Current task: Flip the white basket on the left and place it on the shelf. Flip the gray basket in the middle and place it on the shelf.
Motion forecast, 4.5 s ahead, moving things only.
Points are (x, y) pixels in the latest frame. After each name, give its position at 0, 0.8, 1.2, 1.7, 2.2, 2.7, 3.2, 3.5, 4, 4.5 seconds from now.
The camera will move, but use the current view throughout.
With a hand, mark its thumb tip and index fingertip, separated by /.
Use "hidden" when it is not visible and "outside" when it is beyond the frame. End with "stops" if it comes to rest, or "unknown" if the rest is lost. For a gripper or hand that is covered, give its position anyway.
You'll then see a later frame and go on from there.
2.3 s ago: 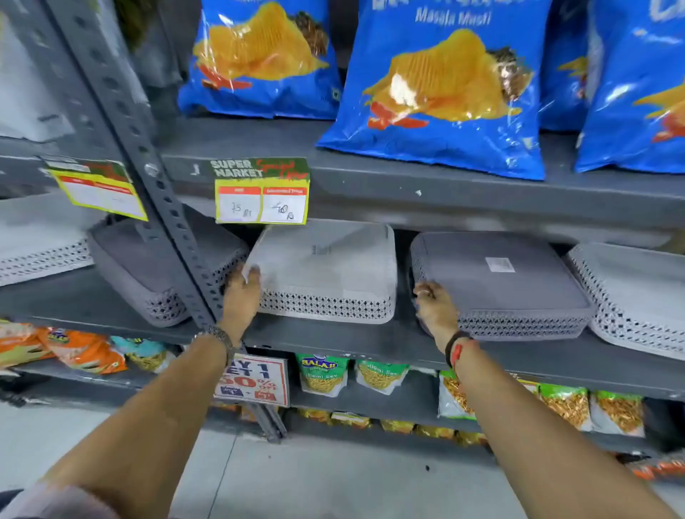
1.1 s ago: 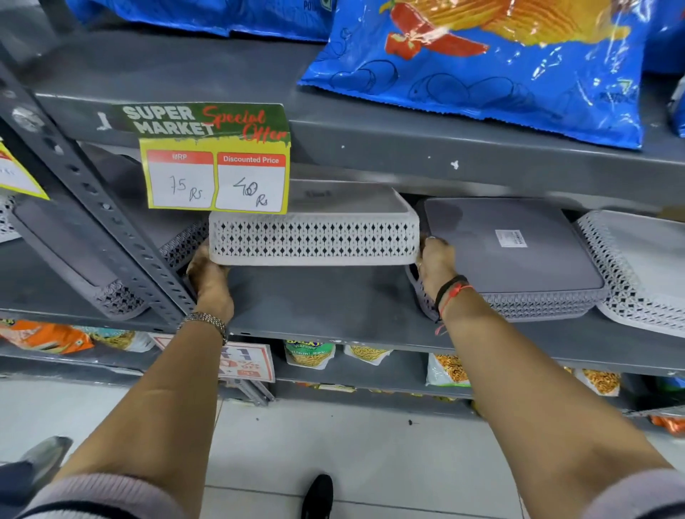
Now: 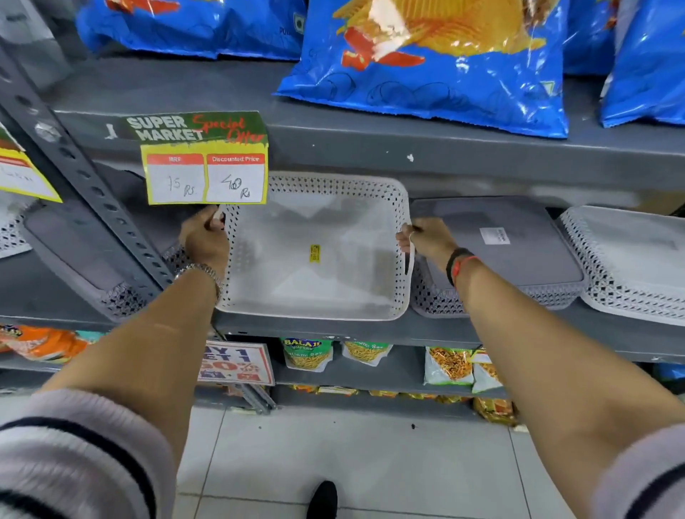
white perforated plastic basket: (312, 248) (281, 241) (265, 237) stops
gray perforated plastic basket: (496, 255) (496, 255) (496, 255) (496, 255) (491, 252) (495, 248) (525, 218) (523, 245) (494, 252) (491, 259)
right hand: (412, 231)/(406, 237) (441, 216)/(437, 228) (577, 246)/(564, 248) (618, 292)/(609, 289) (593, 244)/(573, 250) (612, 245)/(584, 242) (628, 256)/(628, 227) (630, 250)/(632, 217) (600, 241)/(591, 236) (587, 243)/(579, 245)

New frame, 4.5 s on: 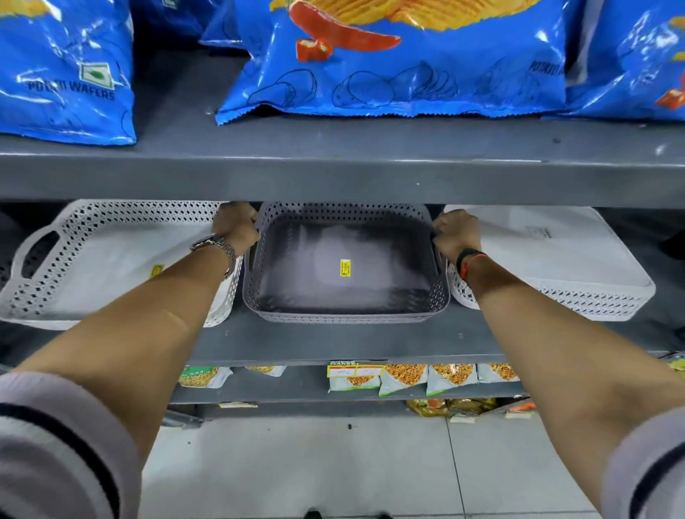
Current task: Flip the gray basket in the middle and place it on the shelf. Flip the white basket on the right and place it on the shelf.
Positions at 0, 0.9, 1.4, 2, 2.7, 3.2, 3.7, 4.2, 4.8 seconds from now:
white perforated plastic basket: (548, 260) (548, 260) (548, 260) (535, 260) (589, 220) (561, 261) (546, 266) stops
left hand: (250, 238)/(256, 229) (379, 230)/(395, 214) (468, 286)/(464, 242) (457, 302)/(457, 259) (491, 238)/(487, 227) (478, 217)/(463, 205) (465, 230)/(459, 219) (346, 241)/(361, 240) (259, 264)/(251, 258)
right hand: (445, 240)/(439, 243) (627, 263)/(608, 247) (669, 300)/(655, 277) (621, 296)/(616, 271) outside/(675, 237) (676, 230)/(655, 239) (638, 240)/(635, 241) (572, 244)/(577, 231) (440, 258)/(448, 259)

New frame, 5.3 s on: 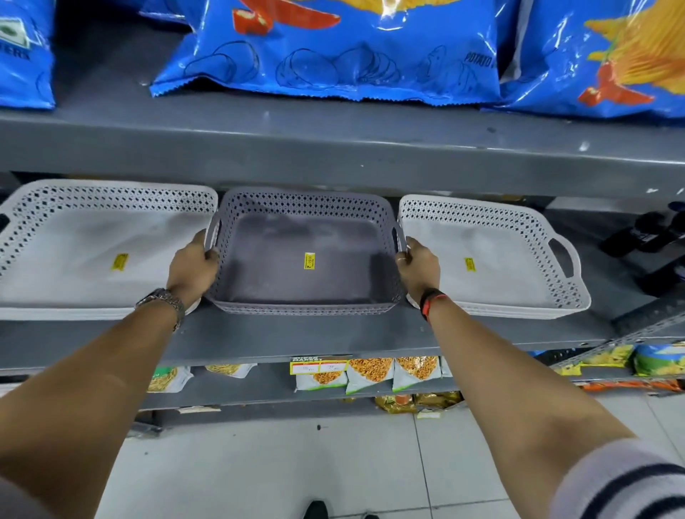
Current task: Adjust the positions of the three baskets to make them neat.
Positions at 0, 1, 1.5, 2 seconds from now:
white perforated plastic basket: (105, 251) (116, 240) (99, 266) (81, 286)
gray perforated plastic basket: (307, 254) (310, 241) (309, 264) (307, 281)
white perforated plastic basket: (487, 257) (478, 245) (487, 264) (491, 275)
left hand: (212, 247)/(208, 231) (215, 232)/(209, 223) (207, 261)/(208, 254) (201, 280)/(202, 269)
right hand: (406, 255)/(401, 251) (403, 241)/(404, 244) (411, 266)/(404, 265) (412, 282)/(406, 281)

